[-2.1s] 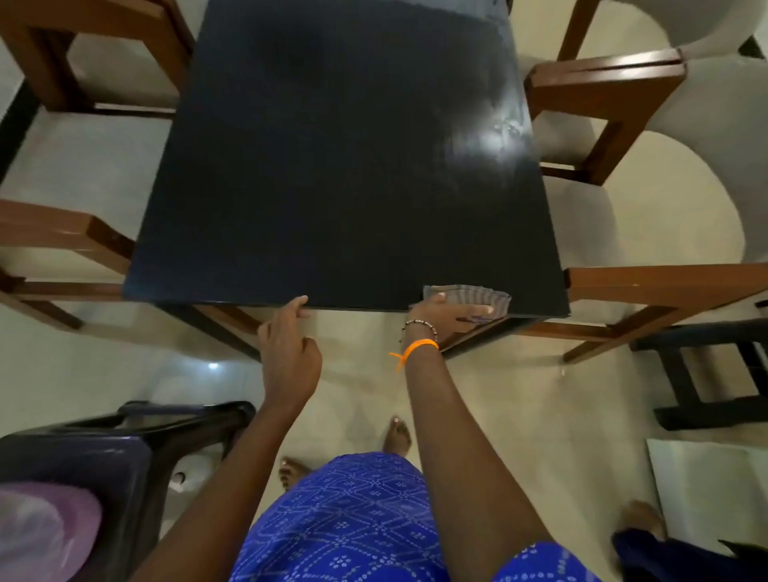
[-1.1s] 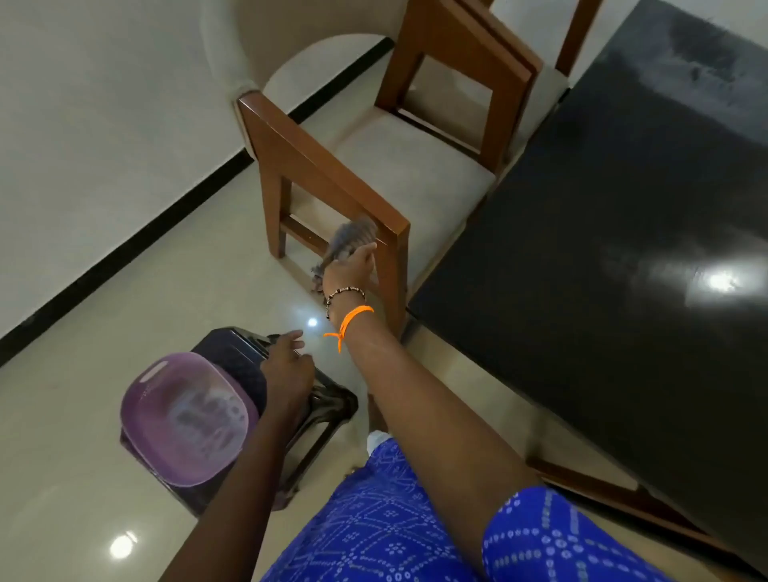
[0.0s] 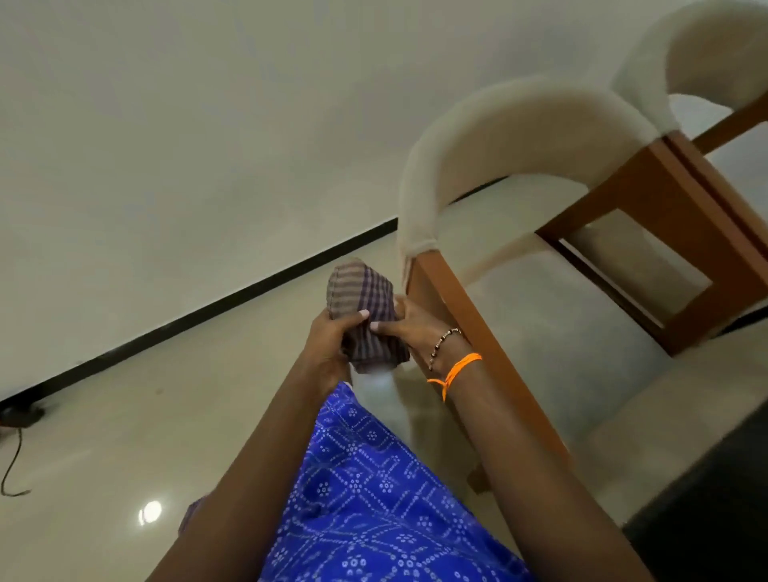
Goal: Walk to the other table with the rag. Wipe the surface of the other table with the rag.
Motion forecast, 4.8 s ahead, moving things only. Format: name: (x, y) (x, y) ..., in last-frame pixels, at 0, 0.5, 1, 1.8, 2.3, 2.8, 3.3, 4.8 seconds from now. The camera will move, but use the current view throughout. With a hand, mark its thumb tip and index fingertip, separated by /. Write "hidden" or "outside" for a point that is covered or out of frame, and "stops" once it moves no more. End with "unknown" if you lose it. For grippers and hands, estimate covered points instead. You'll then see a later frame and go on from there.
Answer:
folded checked rag: (366, 314) (320, 147) (437, 70) outside outside outside outside outside
left hand: (367, 316)/(364, 302) (309, 140)/(315, 140) (424, 60)/(432, 61) outside outside outside outside outside
right hand: (367, 328)/(388, 300) (326, 148)/(344, 146) (448, 61)/(457, 68) outside outside outside outside outside

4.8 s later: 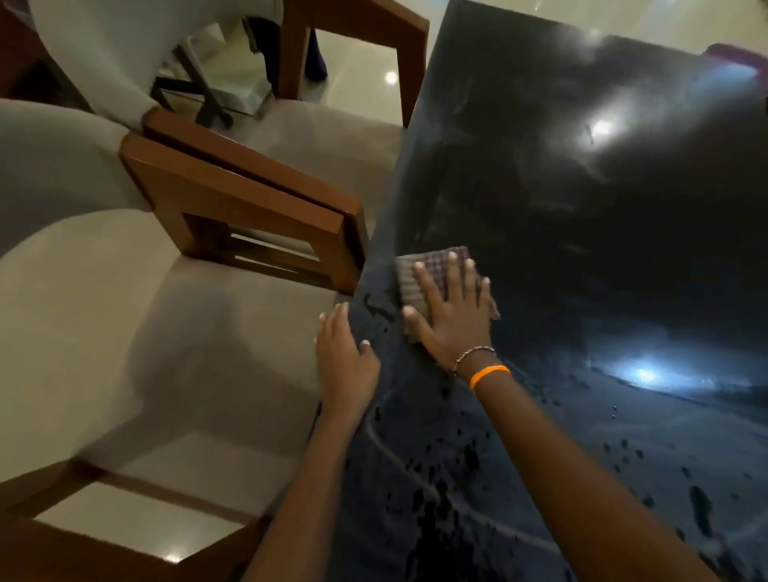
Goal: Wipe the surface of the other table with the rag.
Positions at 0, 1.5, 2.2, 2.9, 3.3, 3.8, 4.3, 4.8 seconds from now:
folded checked rag: (442, 288) (387, 320) outside (532, 299) (765, 346) (742, 441) (393, 354) (531, 411)
left hand: (364, 337)/(344, 300) (370, 356)/(337, 300) (619, 479)/(589, 393) (589, 479)/(553, 403) (592, 482)/(557, 403) (569, 482)/(536, 408) (341, 454)/(317, 401) (322, 464)/(316, 411)
right hand: (406, 308)/(418, 265) (363, 348)/(362, 304) (758, 416)/outside (513, 324)/(513, 282) (729, 348)/(756, 319) (695, 431)/(734, 404) (357, 379)/(372, 332) (500, 423)/(522, 380)

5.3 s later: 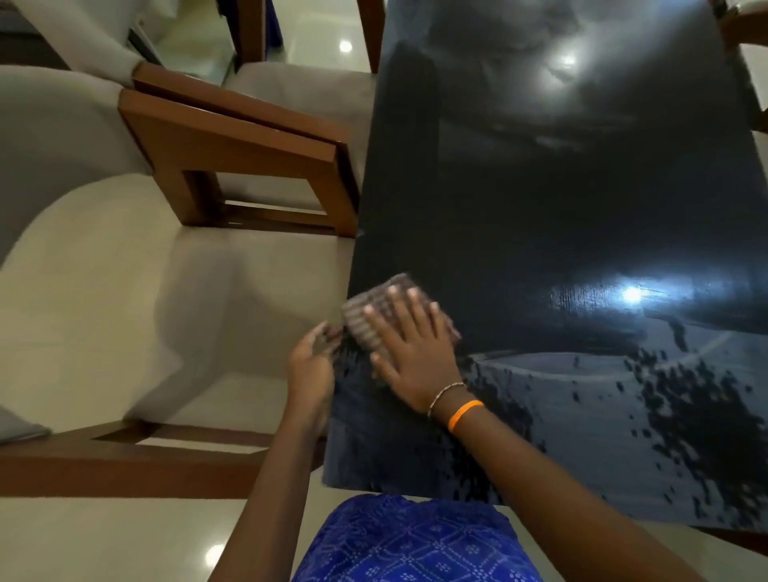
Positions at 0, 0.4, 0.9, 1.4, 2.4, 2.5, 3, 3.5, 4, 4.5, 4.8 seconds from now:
folded checked rag: (394, 319) (376, 232) (353, 350) (505, 343) (440, 419) (510, 418) (396, 446) (440, 465) (741, 498) (537, 447) (718, 424)
left hand: (329, 350)/(335, 322) (313, 371)/(315, 350) (303, 388)/(307, 361) (335, 407)/(326, 377) (312, 468)/(316, 444) (315, 469)/(319, 444) (306, 490)/(311, 459) (347, 514)/(346, 489) (500, 502)/(502, 473) (512, 457)/(522, 431) (534, 434)/(536, 404)
right hand: (376, 352)/(373, 306) (366, 257)/(352, 222) (337, 393)/(324, 344) (488, 368)/(495, 322) (426, 450)/(430, 397) (492, 445)/(500, 393) (372, 483)/(380, 424) (439, 503)/(422, 458) (718, 519)/(734, 467) (498, 479)/(500, 427) (694, 440)/(717, 399)

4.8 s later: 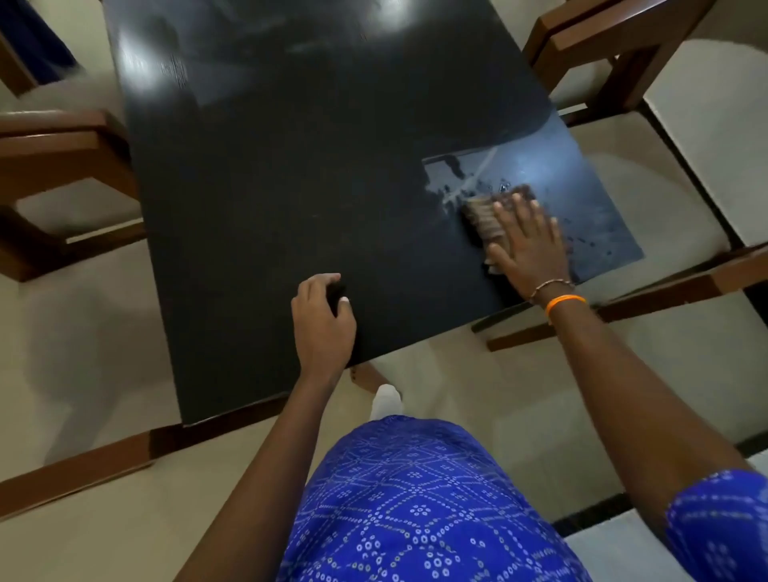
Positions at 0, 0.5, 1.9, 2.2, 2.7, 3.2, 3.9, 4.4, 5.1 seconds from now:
folded checked rag: (506, 226) (323, 230) (388, 173) (537, 129) (537, 135) (479, 15) (578, 183) (522, 263) (594, 253)
left hand: (343, 297)/(337, 273) (284, 291)/(287, 258) (314, 212)/(295, 194) (438, 208)/(420, 183) (495, 169)/(471, 132) (499, 174)/(467, 131) (537, 220)/(514, 181) (455, 309)/(447, 263) (463, 359)/(434, 312)
right hand: (494, 247)/(501, 207) (303, 259)/(297, 220) (381, 200)/(366, 168) (517, 149)/(520, 114) (516, 154)/(518, 120) (464, 27)/outside (559, 202)/(563, 164) (498, 287)/(504, 242) (580, 277)/(581, 235)

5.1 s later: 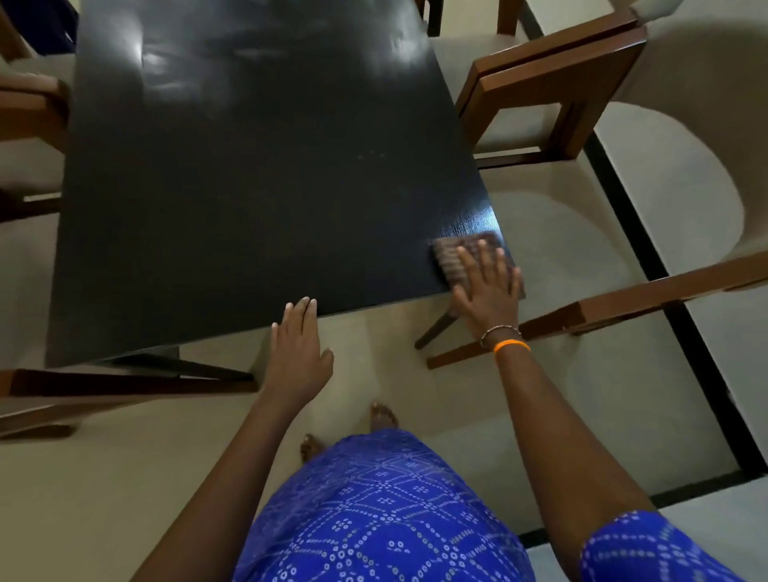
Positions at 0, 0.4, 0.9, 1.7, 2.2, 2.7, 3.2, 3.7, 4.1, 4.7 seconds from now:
folded checked rag: (473, 266) (500, 271) (336, 309) (21, 388) (59, 342) (81, 275) (70, 334) (388, 281) (479, 265) (462, 171)
left hand: (328, 343)/(307, 295) (319, 349)/(305, 298) (191, 384)/(178, 342) outside outside outside (30, 386)/(5, 343) (277, 324)/(288, 292) (390, 297)/(391, 258) (399, 276)/(387, 229)
right hand: (458, 287)/(465, 249) (492, 271)/(517, 284) (312, 303)/(346, 319) outside/(10, 395) (66, 381)/(37, 348) (39, 299)/(67, 274) (85, 374)/(61, 339) (390, 315)/(383, 270) (478, 274)/(500, 246) (459, 173)/(482, 170)

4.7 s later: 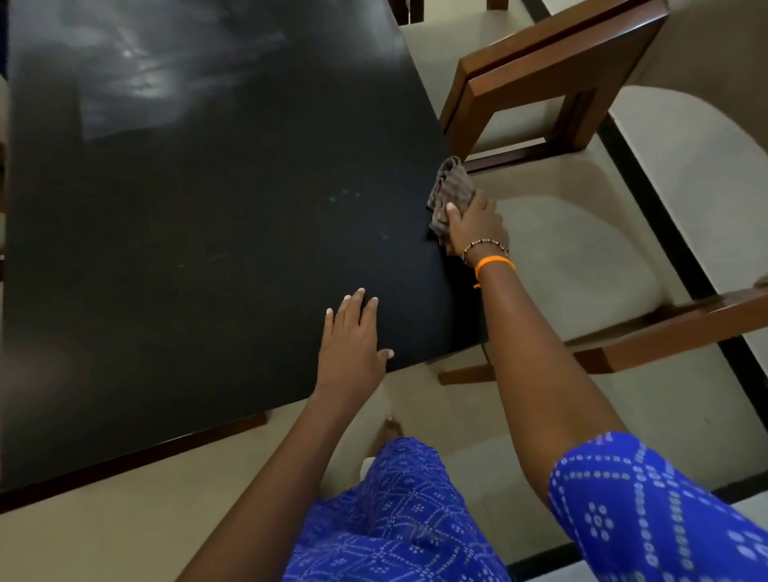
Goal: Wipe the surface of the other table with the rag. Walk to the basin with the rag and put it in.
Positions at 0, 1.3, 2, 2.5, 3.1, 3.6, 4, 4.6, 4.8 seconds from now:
folded checked rag: (454, 202) (120, 297) (390, 258) (153, 380) (453, 306) (624, 364) outside outside outside
left hand: (389, 342)/(371, 288) (94, 427)/(51, 382) (123, 422)/(91, 369) (120, 420)/(69, 373) (289, 400)/(279, 335) (625, 376)/(626, 371) outside outside outside
right hand: (450, 206)/(478, 196) (94, 338)/(91, 288) (359, 271)/(391, 235) (123, 435)/(116, 381) (430, 338)/(433, 298) (646, 358)/(623, 340) outside outside outside

